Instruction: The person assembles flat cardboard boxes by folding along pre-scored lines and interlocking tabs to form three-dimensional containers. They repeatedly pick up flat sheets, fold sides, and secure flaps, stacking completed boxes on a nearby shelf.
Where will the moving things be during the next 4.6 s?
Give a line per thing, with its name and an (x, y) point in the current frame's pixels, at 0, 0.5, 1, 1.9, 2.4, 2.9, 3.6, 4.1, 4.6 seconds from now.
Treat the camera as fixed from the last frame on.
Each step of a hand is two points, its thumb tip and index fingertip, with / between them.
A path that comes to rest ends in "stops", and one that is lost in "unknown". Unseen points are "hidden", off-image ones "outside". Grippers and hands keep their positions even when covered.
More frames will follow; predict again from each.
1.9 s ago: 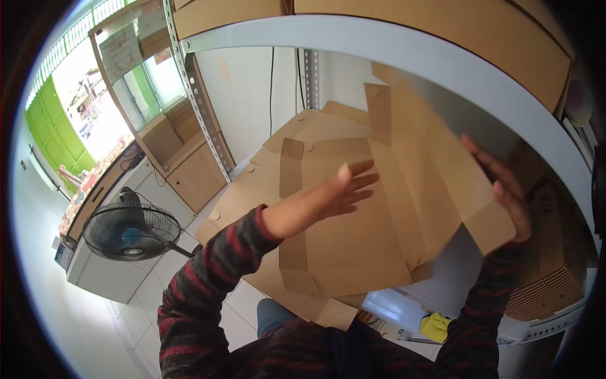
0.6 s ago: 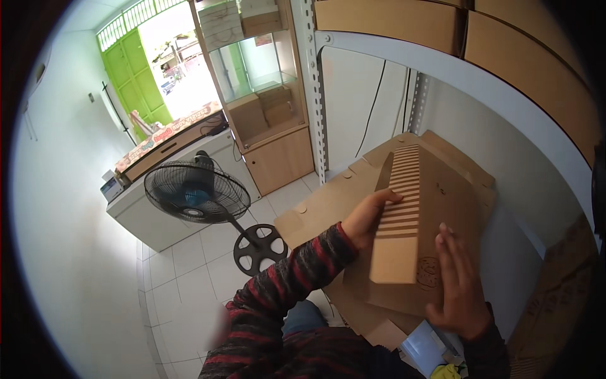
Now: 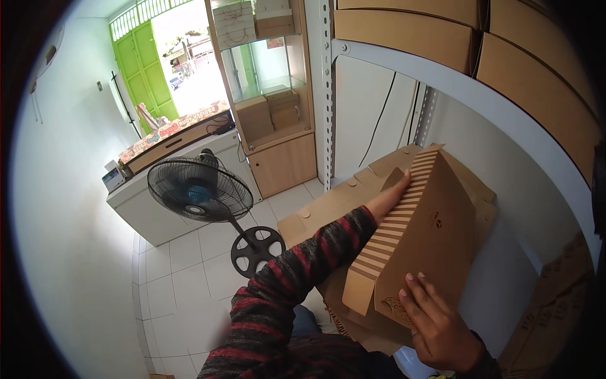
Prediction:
brown cardboard donut box blank: (417, 246) (426, 252) (413, 254) (447, 275) (449, 276) (436, 264) (431, 260) (428, 259) (414, 257)
left hand: (407, 169)/(420, 189) (437, 208)/(439, 207) (409, 234)/(420, 222) (453, 351)/(488, 313) (393, 242)/(394, 217) (340, 213)/(337, 209) (353, 253)/(351, 220) (367, 258)/(359, 226) (323, 225)/(330, 227)
right hand: (420, 331)/(405, 292) (411, 331)/(399, 295) (404, 334)/(419, 278) (555, 223)/(539, 210) (542, 235)/(542, 215) (547, 228)/(544, 218) (377, 310)/(397, 264) (376, 311)/(394, 265) (416, 296)/(427, 265)

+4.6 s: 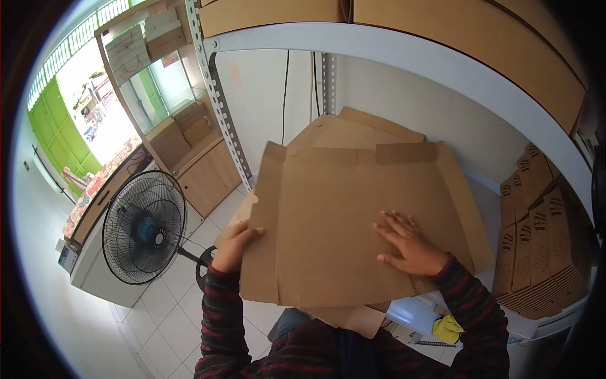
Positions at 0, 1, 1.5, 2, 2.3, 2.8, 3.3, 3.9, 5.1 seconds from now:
brown cardboard donut box blank: (360, 226) (400, 228) (369, 226) (358, 231) (369, 229) (372, 225) (370, 225) (377, 228) (383, 225)
left hand: (257, 227)/(266, 226) (386, 272)/(379, 225) (315, 252)/(332, 227) (231, 252)/(239, 227) (254, 253)/(253, 216) (372, 247)/(371, 200) (370, 265)/(376, 210) (366, 268)/(374, 212) (371, 263)/(378, 210)
right hand: (379, 260)/(378, 227) (359, 269)/(356, 227) (359, 271)/(352, 229) (399, 255)/(411, 216) (467, 289)/(455, 295) (447, 312)/(438, 300) (457, 283)/(450, 272) (453, 285)/(449, 276) (468, 274)/(475, 261)

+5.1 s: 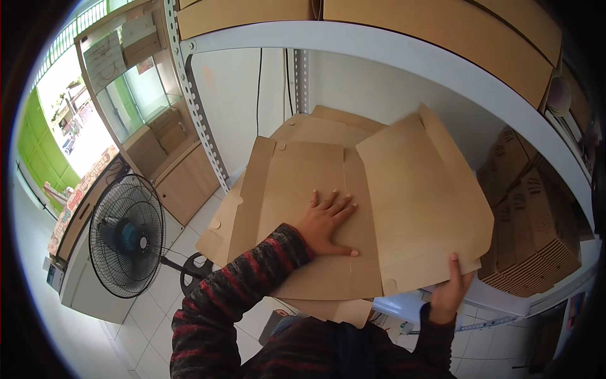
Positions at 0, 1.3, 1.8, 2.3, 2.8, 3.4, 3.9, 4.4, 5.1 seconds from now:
brown cardboard donut box blank: (360, 216) (338, 197) (307, 192) (299, 195) (294, 188) (295, 187) (301, 189) (306, 185) (307, 187)
left hand: (352, 255)/(354, 202) (261, 254)/(272, 248) (206, 206)/(214, 196) (284, 266)/(302, 245) (340, 263)/(353, 250) (359, 263)/(360, 251) (368, 235)/(371, 232) (369, 243)/(377, 241) (372, 249)/(382, 243)
right hand: (451, 257)/(457, 244) (458, 232)/(462, 203) (416, 262)/(425, 237) (410, 268)/(403, 237) (404, 251)/(410, 241) (386, 243)/(398, 239) (383, 265)/(385, 249) (389, 261)/(391, 258) (388, 260)/(389, 260)

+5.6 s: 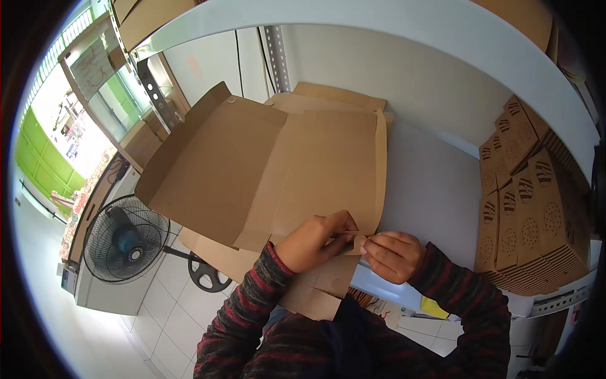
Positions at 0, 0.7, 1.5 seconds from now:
right hand: (368, 251)/(368, 251) (369, 247)/(369, 246) (367, 241)/(370, 230)

